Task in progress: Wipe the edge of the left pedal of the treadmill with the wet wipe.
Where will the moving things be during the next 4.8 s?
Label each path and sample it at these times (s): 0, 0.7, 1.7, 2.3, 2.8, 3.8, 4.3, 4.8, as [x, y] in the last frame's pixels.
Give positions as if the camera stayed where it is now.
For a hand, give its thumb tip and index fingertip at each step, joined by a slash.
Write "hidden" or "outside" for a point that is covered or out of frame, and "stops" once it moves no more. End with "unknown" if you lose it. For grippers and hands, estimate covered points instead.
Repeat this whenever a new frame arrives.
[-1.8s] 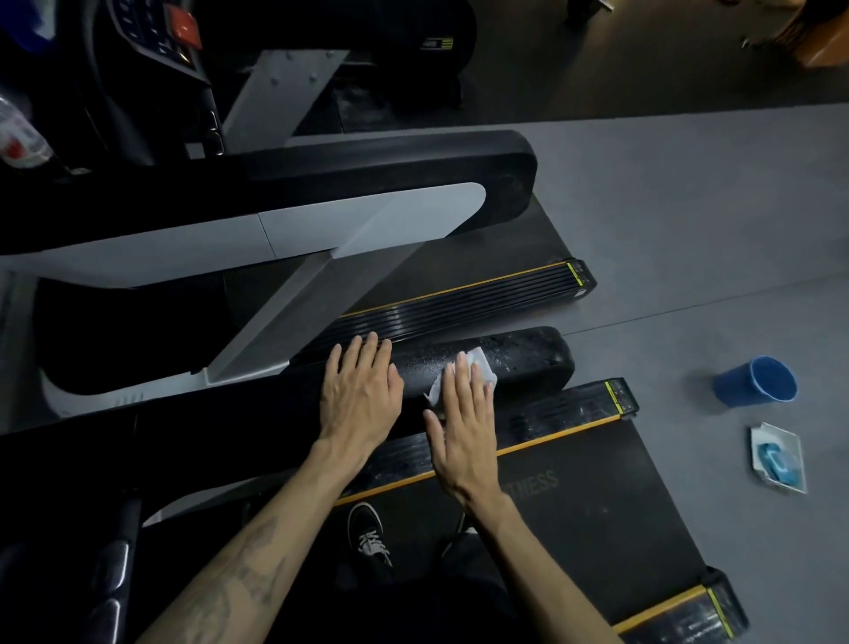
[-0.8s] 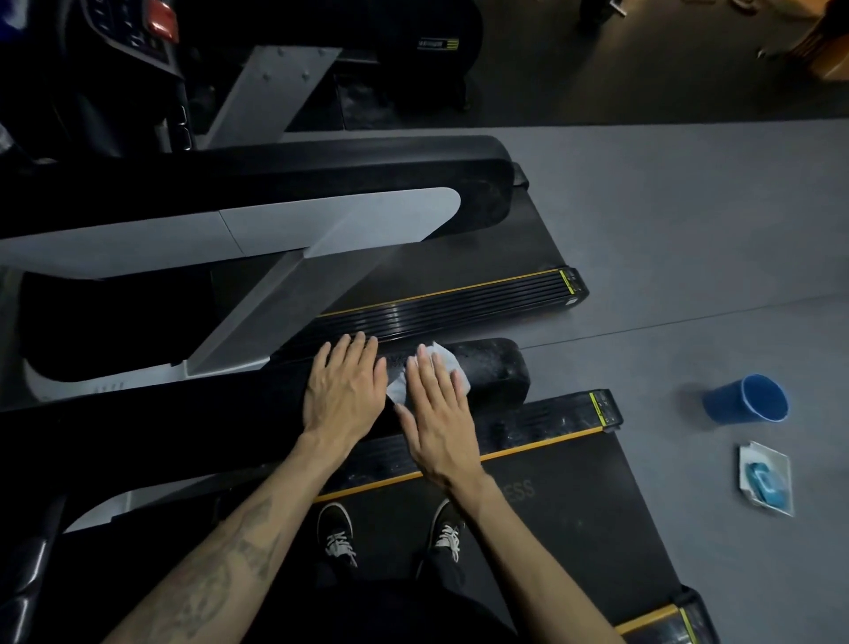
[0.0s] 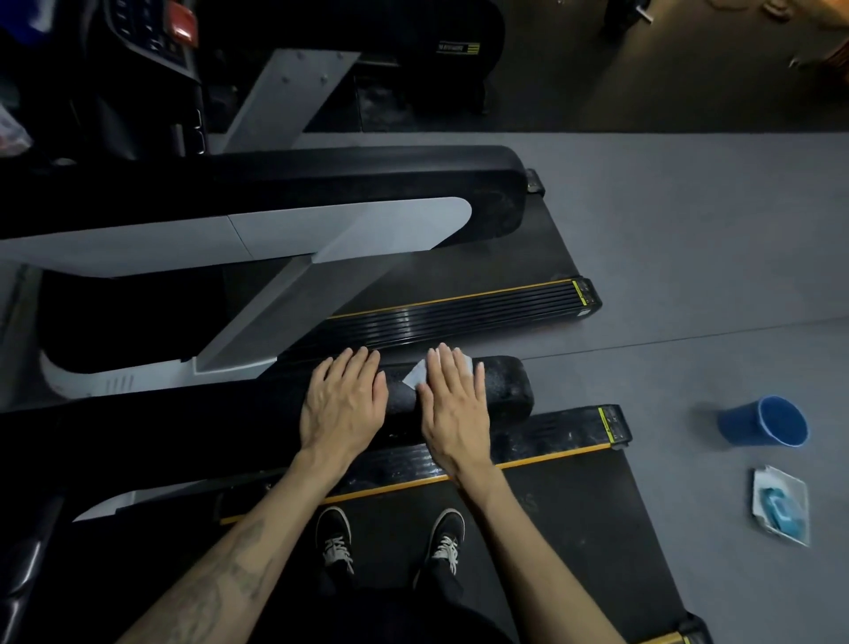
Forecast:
white wet wipe: [432, 368] [414, 361] hidden [475, 361] [478, 358] [501, 376] [496, 379] [508, 380]
left hand: [377, 373]/[366, 358] [377, 373]/[367, 357] [391, 372]/[381, 360] [421, 369]/[414, 356] [422, 370]/[414, 357] [427, 373]/[416, 355] [429, 373]/[416, 358] [475, 360]/[466, 351]
right hand: [426, 381]/[434, 353] [423, 360]/[419, 367] [444, 354]/[451, 366] [466, 372]/[468, 342] [467, 373]/[474, 348] [477, 390]/[497, 358] [476, 395]/[504, 363] [493, 395]/[513, 363]

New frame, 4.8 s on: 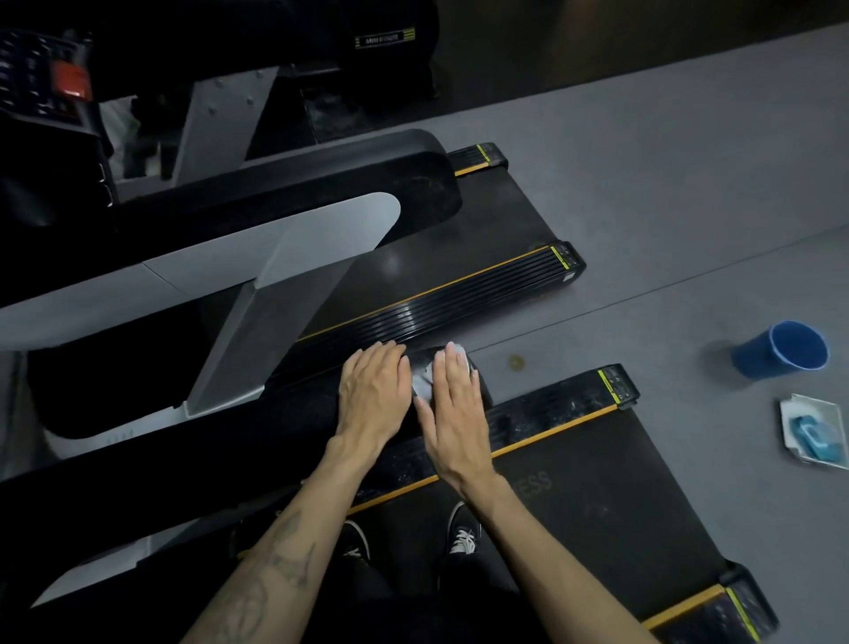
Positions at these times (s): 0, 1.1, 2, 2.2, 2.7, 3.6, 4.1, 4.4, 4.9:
white wet wipe: [438, 373] [449, 364] [462, 375] [474, 378] [471, 372] [480, 371] [475, 354] [477, 360] [486, 363]
left hand: [399, 360]/[397, 351] [402, 362]/[397, 352] [448, 352]/[432, 341] stops
right hand: [422, 393]/[443, 355] [454, 369]/[462, 343] [479, 373]/[471, 352] [480, 383]/[480, 357] [473, 387]/[472, 358] [467, 392]/[475, 362] [480, 376]/[475, 355] [485, 374]/[474, 354] [476, 384]/[479, 361]

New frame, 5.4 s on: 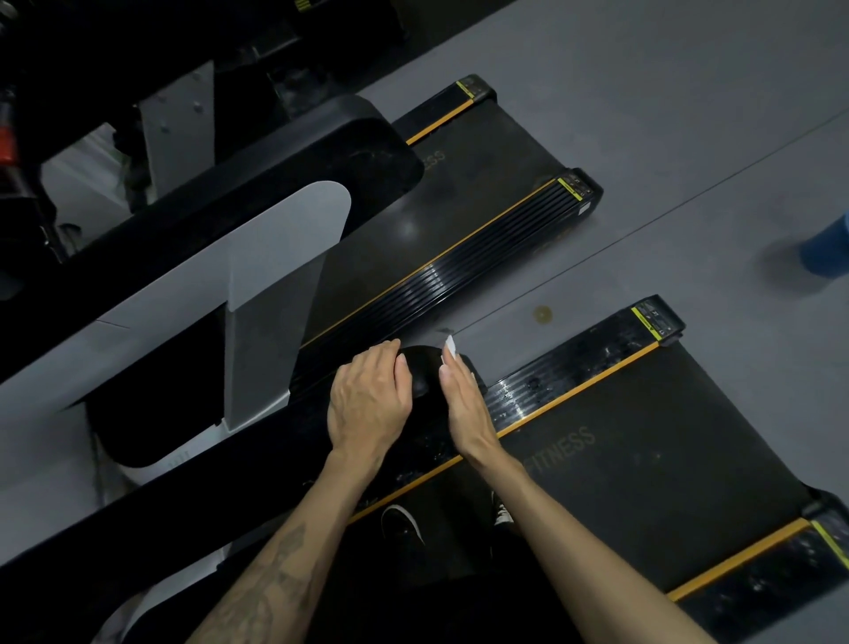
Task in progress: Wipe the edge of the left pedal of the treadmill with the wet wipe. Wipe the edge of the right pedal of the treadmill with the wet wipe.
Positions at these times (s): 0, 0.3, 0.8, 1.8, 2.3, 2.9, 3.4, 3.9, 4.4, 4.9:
white wet wipe: [450, 349] [441, 337] [446, 339] [462, 351] [467, 357] [478, 367] [441, 390] [397, 398] [401, 395] [412, 385]
left hand: [397, 358]/[391, 346] [406, 363]/[393, 342] [418, 372]/[400, 341] [420, 371]/[402, 340] [419, 370]/[402, 340] [421, 373]/[405, 341] [402, 396]/[397, 356] [376, 418]/[371, 392] [391, 397]/[374, 380] [398, 412]/[395, 388]
right hand: [441, 367]/[447, 344] [441, 356]/[438, 335] [444, 354]/[439, 335] [461, 364]/[456, 345] [460, 374]/[463, 355] [471, 372]/[476, 361] [428, 439]/[438, 361] [413, 456]/[406, 369] [446, 425]/[404, 375] [443, 382]/[405, 359]

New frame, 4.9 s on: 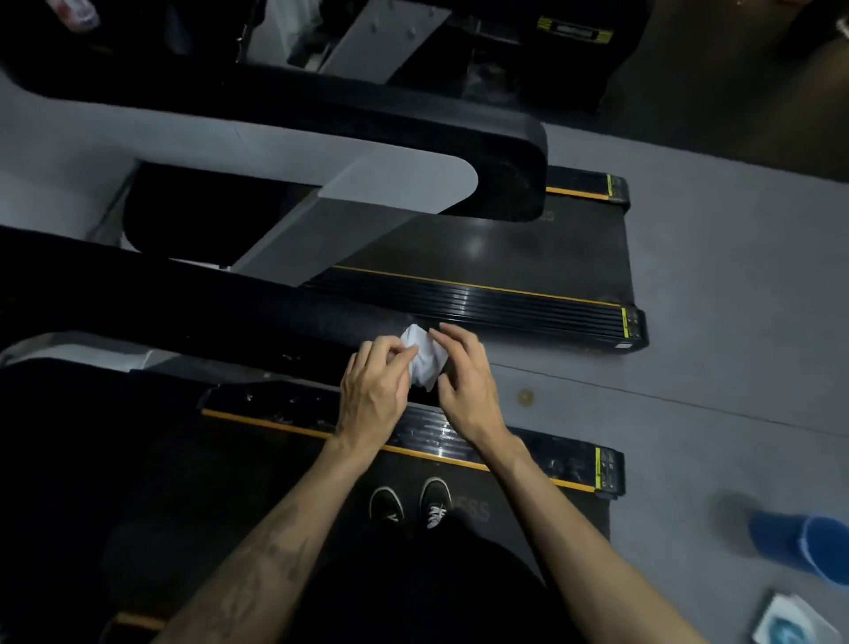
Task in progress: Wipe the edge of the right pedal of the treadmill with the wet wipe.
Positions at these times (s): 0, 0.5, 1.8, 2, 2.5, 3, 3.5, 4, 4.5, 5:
white wet wipe: [423, 356] [410, 352] [397, 371] [400, 376] [404, 379] [380, 376] [387, 370] [404, 378] [384, 378] [371, 379]
left hand: [397, 366]/[409, 348] [419, 378]/[404, 349] [407, 379]/[382, 373] [414, 382]/[391, 380] [429, 380]/[403, 376] [407, 380]/[375, 370] [418, 377]/[385, 364] [434, 376]/[406, 369] [415, 376]/[385, 372] [399, 373]/[366, 372]
right hand: [447, 372]/[433, 334] [440, 354]/[420, 339] [398, 340]/[370, 336] [390, 352]/[372, 339] [392, 345]/[365, 339] [396, 348]/[365, 331] stops

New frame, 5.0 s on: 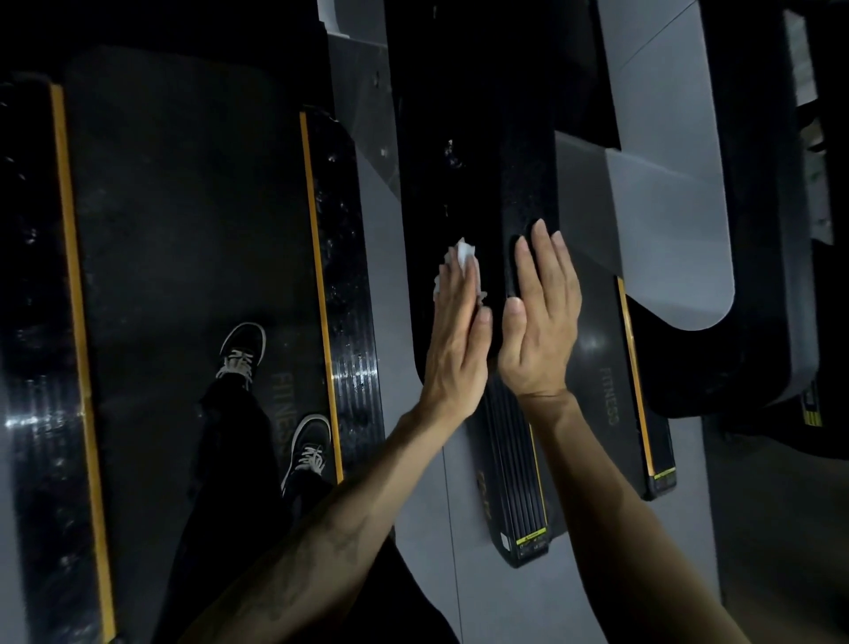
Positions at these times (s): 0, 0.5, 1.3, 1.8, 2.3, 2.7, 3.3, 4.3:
white wet wipe: [459, 270] [463, 286] [438, 323] [435, 311] [442, 310] [444, 348] [424, 349] [408, 289]
left hand: [484, 304]/[462, 261] [481, 324]/[468, 281] [453, 351]/[440, 313] [456, 339]/[439, 304] [459, 341]/[444, 305] [460, 362]/[443, 327] [451, 357]/[427, 334] [432, 299]/[410, 284]
right hand: [522, 287]/[527, 238] [513, 263]/[519, 223] [516, 267]/[516, 220] [514, 267]/[515, 226] [511, 268]/[515, 225] [508, 270]/[513, 230] stops

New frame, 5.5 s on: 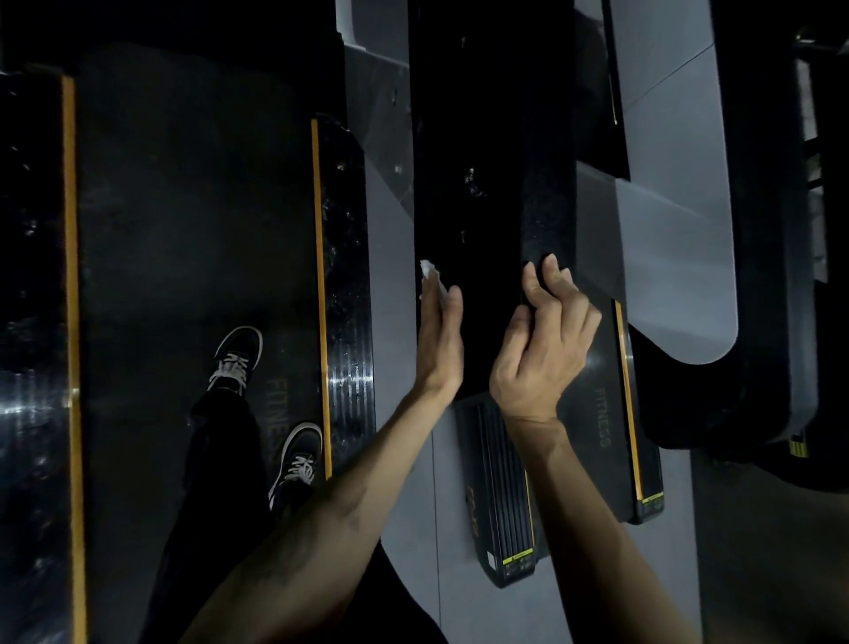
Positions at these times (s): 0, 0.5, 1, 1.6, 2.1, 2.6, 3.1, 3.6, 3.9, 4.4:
white wet wipe: [430, 276] [428, 287] [476, 273] [472, 292] [475, 253] [500, 249] [493, 268] [453, 215] [481, 253] [430, 243]
left hand: [456, 290]/[435, 269] [454, 296]/[430, 278] [502, 306]/[484, 268] [502, 327]/[478, 284] [506, 286]/[482, 241] [528, 291]/[522, 241] [530, 309]/[502, 264] [486, 238]/[465, 207] [512, 287]/[492, 249] [461, 260]/[438, 233]
right hand: [530, 308]/[530, 270] [533, 308]/[528, 270] [538, 307]/[534, 271] [544, 308]/[541, 267] [542, 305]/[542, 267] [531, 302]/[539, 271] [533, 306]/[538, 270] [535, 259]/[526, 222] [529, 260]/[528, 216] [533, 263]/[528, 211]

